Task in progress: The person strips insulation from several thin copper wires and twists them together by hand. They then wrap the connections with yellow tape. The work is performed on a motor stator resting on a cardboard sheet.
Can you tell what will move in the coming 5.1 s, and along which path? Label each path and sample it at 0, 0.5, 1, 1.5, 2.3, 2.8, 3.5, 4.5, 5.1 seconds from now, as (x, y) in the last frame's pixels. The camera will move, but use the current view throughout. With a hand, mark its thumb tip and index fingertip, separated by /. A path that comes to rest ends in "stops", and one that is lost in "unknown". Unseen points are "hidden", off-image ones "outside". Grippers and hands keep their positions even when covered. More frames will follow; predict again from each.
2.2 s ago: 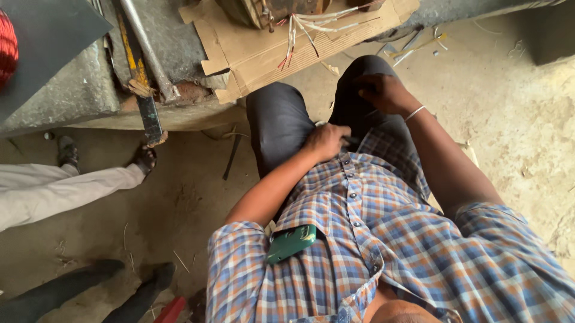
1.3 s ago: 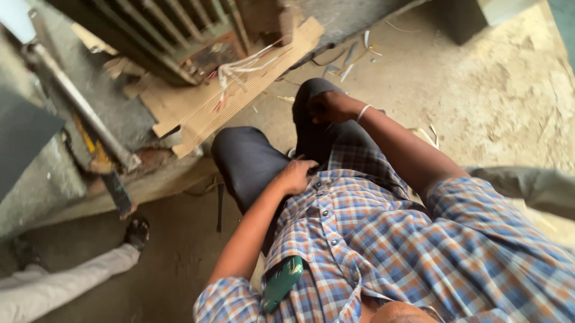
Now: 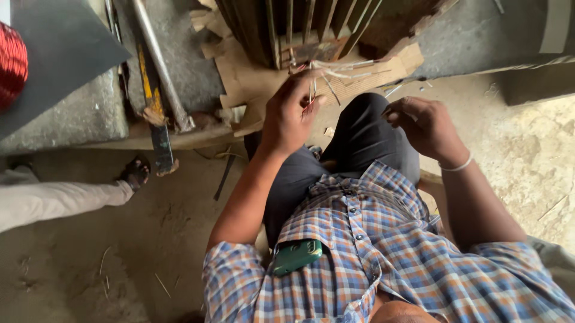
bunch of white-sleeved copper lead wires: (312, 88) (314, 90) (310, 90) (311, 92) (315, 100) (314, 97) (317, 96) (314, 98) (310, 94)
thin steel scraping blade with yellow tip: (387, 112) (372, 111) (355, 110) (338, 109) (346, 111) (352, 130) (361, 156) (388, 161) (346, 111)
left hand: (319, 102)/(316, 78) (332, 92)/(333, 87) (330, 95)/(332, 88) (325, 99)/(328, 89) (325, 108)/(341, 96) (332, 99)/(338, 94) (333, 99)/(335, 91) (333, 98)/(334, 92) (330, 89)/(328, 87)
right hand: (390, 118)/(388, 113) (353, 102)/(368, 84) (349, 121)/(349, 107) (337, 115)/(351, 100) (343, 115)/(359, 98) (376, 98)/(367, 111) (351, 107)/(345, 99) (387, 101)/(377, 93) (335, 118)/(335, 97)

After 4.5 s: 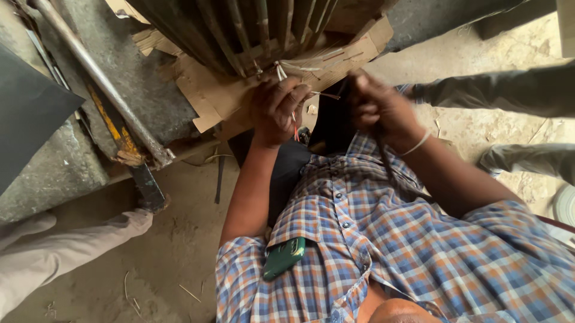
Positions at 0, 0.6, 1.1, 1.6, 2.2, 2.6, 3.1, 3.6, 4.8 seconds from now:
thin steel scraping blade with yellow tip: (377, 142) (326, 103) (371, 132) (364, 135) (356, 137) (391, 115) hidden hidden hidden
left hand: (309, 92)/(309, 86) (304, 86)/(302, 84) (304, 83)/(301, 81) (305, 83)/(303, 81) (315, 89)/(310, 83) (304, 95)/(308, 92) (301, 97)/(304, 96) (297, 93)/(298, 88) (303, 93)/(303, 89)
right hand: (364, 81)/(352, 74) (316, 113)/(311, 91) (346, 113)/(340, 79) (377, 65)/(373, 51) (338, 86)/(327, 78) (381, 79)/(374, 82) (323, 111)/(335, 87) (313, 101)/(328, 92) (314, 102)/(326, 92)

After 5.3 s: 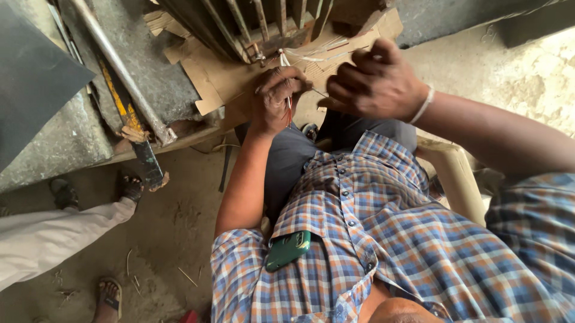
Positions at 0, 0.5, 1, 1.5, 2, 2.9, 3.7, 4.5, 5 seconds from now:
thin steel scraping blade with yellow tip: (327, 103) (340, 98) (353, 94) (356, 106) (348, 141) (350, 118) (387, 150) (395, 105) (332, 85)
left hand: (307, 88)/(306, 84) (308, 88)/(307, 86) (306, 88)/(309, 86) (308, 84)/(316, 77) (306, 86)/(314, 79) (310, 89)/(312, 82) (318, 77)/(312, 77) (313, 84)/(312, 78) (303, 72)/(303, 74)
right hand: (328, 95)/(341, 86) (340, 116)/(357, 92) (312, 98)/(331, 99) (349, 111)/(344, 94) (338, 90)/(327, 82) (343, 116)/(329, 95) (372, 92)/(359, 83) (373, 87)/(367, 64) (322, 99)/(314, 70)

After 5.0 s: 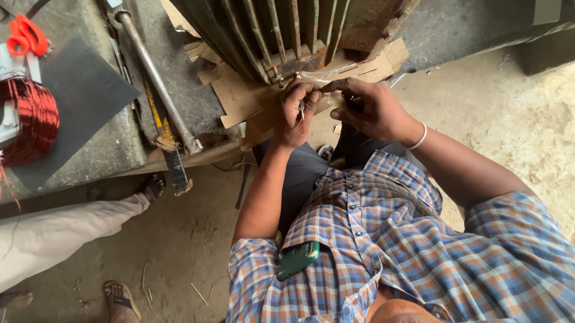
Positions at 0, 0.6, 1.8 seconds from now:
thin steel scraping blade with yellow tip: (343, 104) hidden (351, 134)
right hand: (334, 116)/(327, 91) (332, 118)/(323, 111) (317, 111)/(311, 93)

